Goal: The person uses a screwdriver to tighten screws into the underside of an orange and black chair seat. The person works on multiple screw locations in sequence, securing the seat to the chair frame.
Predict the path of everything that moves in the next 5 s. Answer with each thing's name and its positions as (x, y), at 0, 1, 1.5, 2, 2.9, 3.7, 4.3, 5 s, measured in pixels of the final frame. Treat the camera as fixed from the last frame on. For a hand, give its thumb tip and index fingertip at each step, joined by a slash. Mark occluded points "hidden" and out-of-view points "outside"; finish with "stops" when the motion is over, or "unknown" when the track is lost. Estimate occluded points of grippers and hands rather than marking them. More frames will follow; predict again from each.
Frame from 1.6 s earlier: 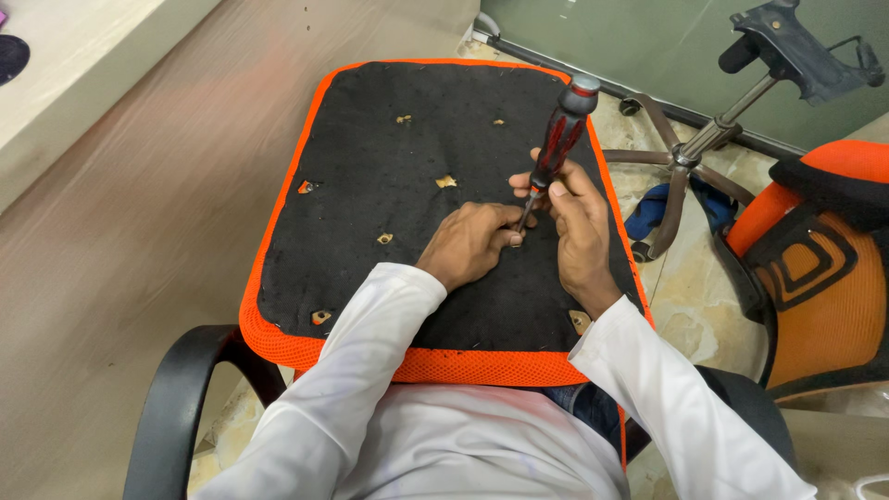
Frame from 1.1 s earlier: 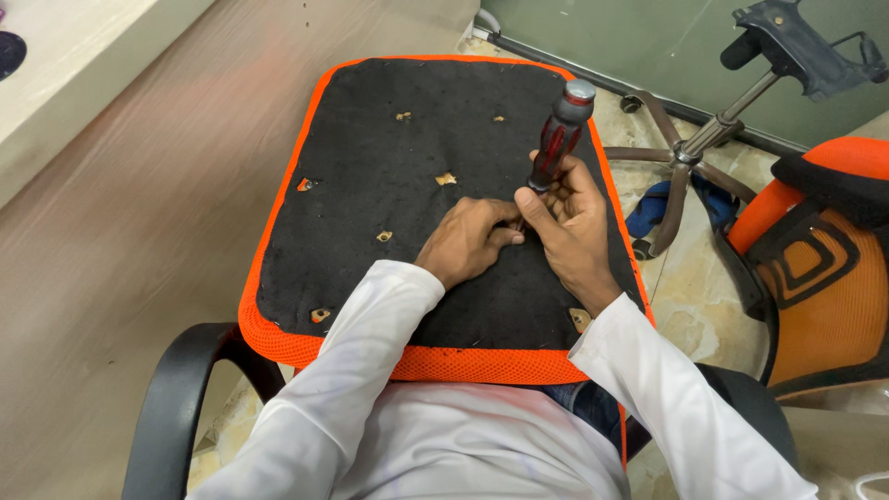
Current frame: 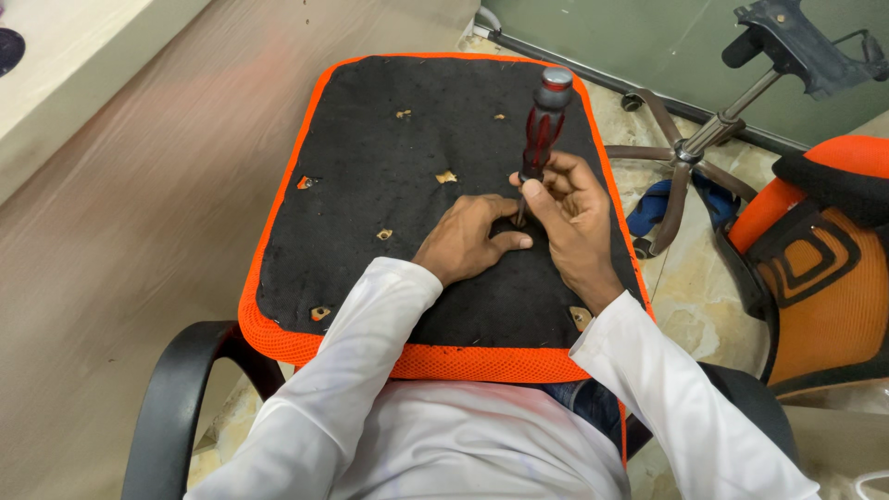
red and black screwdriver: (542, 139) (553, 146) (534, 146) (566, 142) (546, 149) (544, 145) (539, 141) (563, 151)

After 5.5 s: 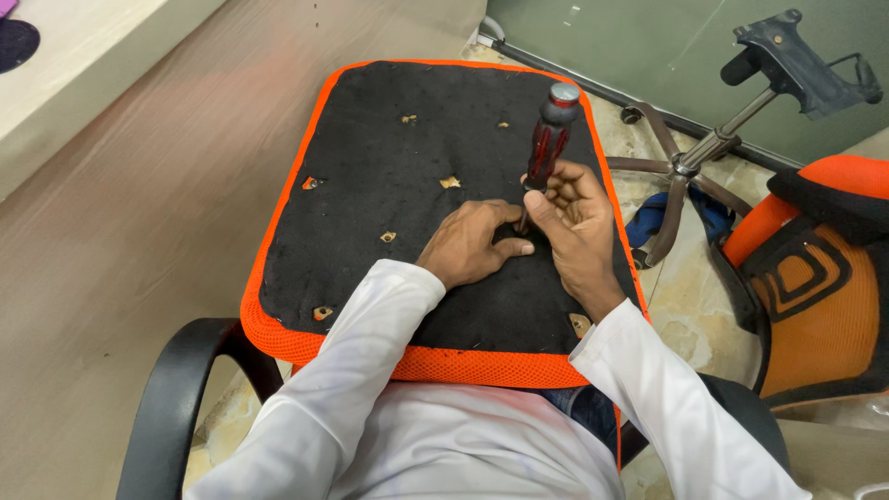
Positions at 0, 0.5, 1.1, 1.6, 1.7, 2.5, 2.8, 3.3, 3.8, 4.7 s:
right hand: (532, 195)/(541, 168) (549, 187)/(537, 160) (553, 181)/(538, 161) (537, 193)/(544, 160) (542, 191)/(543, 158) (538, 190)/(546, 163) (528, 198)/(541, 162) (539, 188)/(540, 158) (541, 186)/(528, 158) (553, 185)/(531, 158)

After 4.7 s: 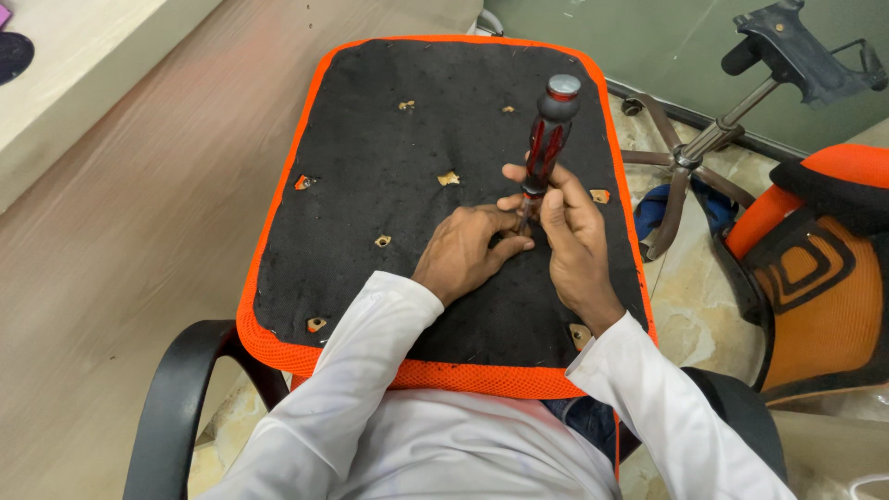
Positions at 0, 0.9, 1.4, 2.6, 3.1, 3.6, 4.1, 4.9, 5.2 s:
red and black screwdriver: (546, 146) (567, 162) (569, 149) (574, 181) (613, 175) (614, 181) (597, 180) (622, 195) (612, 191)
orange and black chair seat: (444, 212) (447, 205) (447, 196) (449, 210) (449, 210) (452, 212) (465, 219) (464, 213) (457, 213)
left hand: (529, 245)/(524, 234) (535, 247)/(526, 231) (532, 245)/(525, 230) (532, 249)/(526, 248) (539, 247)/(536, 243) (531, 256)/(529, 254) (537, 264)/(534, 260) stops
right hand: (551, 192)/(529, 164) (538, 203)/(536, 172) (556, 187)/(545, 152) (553, 209)/(548, 182) (589, 198)/(579, 181) (586, 209)/(578, 192) (568, 213)/(563, 197) (581, 226)/(580, 205) (595, 222)/(577, 200)

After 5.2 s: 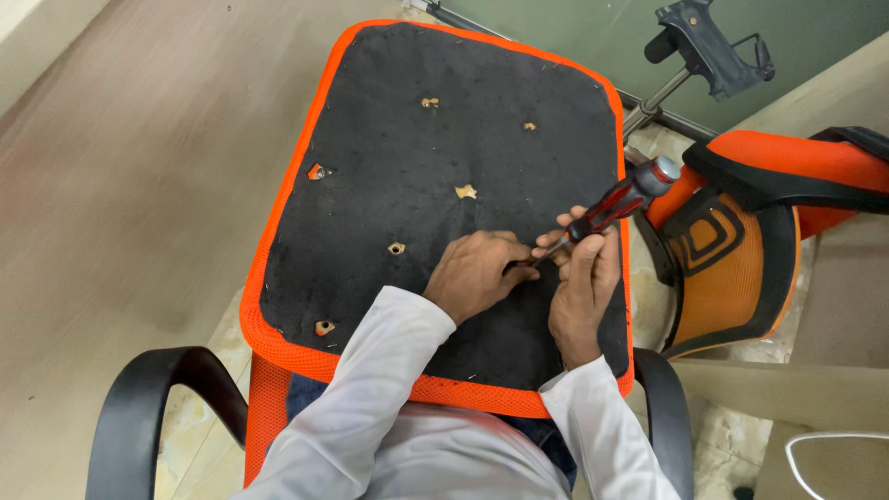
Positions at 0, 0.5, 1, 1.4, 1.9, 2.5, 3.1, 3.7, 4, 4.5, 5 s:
red and black screwdriver: (613, 207) (583, 207) (596, 197) (593, 190) (592, 196) (566, 212) (580, 192) (553, 193) (553, 192) (547, 189) (542, 189)
orange and black chair seat: (457, 217) (465, 226) (464, 226) (470, 227) (466, 227) (463, 227) (463, 226) (470, 228) stops
right hand: (597, 235)/(577, 212) (551, 242)/(571, 221) (565, 226)/(557, 213) (560, 225)/(552, 215) (564, 232)/(556, 206) (538, 244)/(559, 220) (567, 230)/(572, 195) (545, 235)/(551, 199) (547, 235)/(549, 204) stops

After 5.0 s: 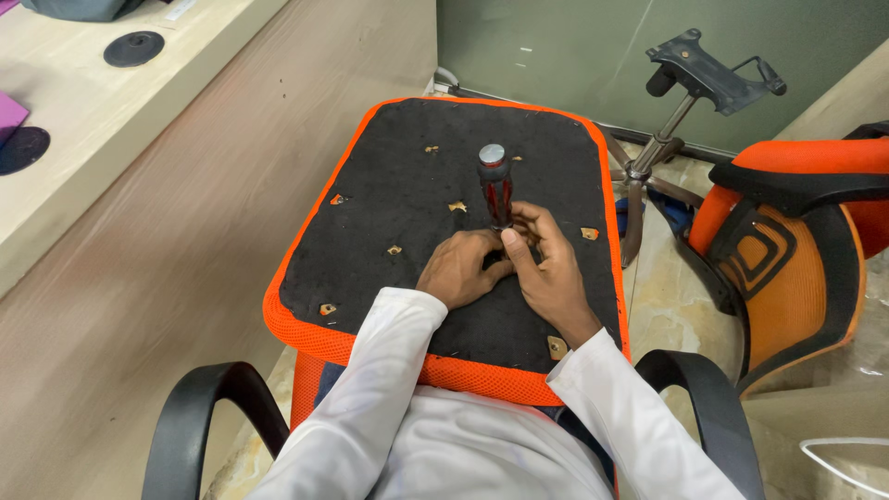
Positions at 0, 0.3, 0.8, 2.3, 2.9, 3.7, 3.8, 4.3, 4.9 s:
red and black screwdriver: (497, 192) (496, 197) (549, 180) (542, 180) (541, 175) (550, 178) (549, 180) (548, 178) (575, 195)
right hand: (507, 232)/(507, 207) (497, 239)/(520, 207) (542, 213)/(533, 182) (511, 230)/(521, 208) (519, 227)/(520, 186) (524, 222)/(527, 193) (519, 224)/(526, 199) (527, 222)/(528, 188) (513, 228)/(525, 195)

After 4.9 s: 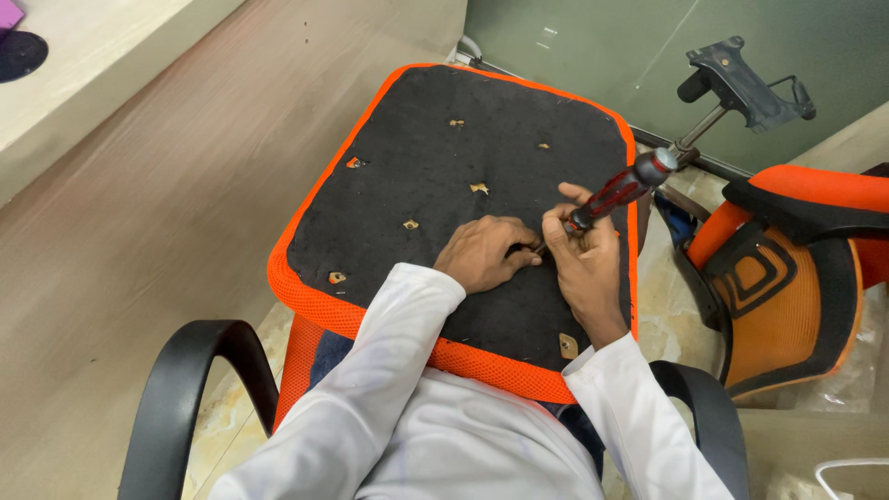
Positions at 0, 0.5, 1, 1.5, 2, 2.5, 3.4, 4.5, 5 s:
red and black screwdriver: (615, 194) (593, 171) (557, 168) (604, 181) (595, 184) (624, 197) (567, 172) (593, 179) (586, 167)
right hand: (546, 220)/(561, 188) (558, 222)/(573, 178) (539, 231)/(558, 205) (572, 224)/(582, 182) (551, 222)/(581, 205) (544, 216)/(561, 188) (544, 225)/(564, 192) (550, 220)/(580, 200) (562, 214)/(570, 184)

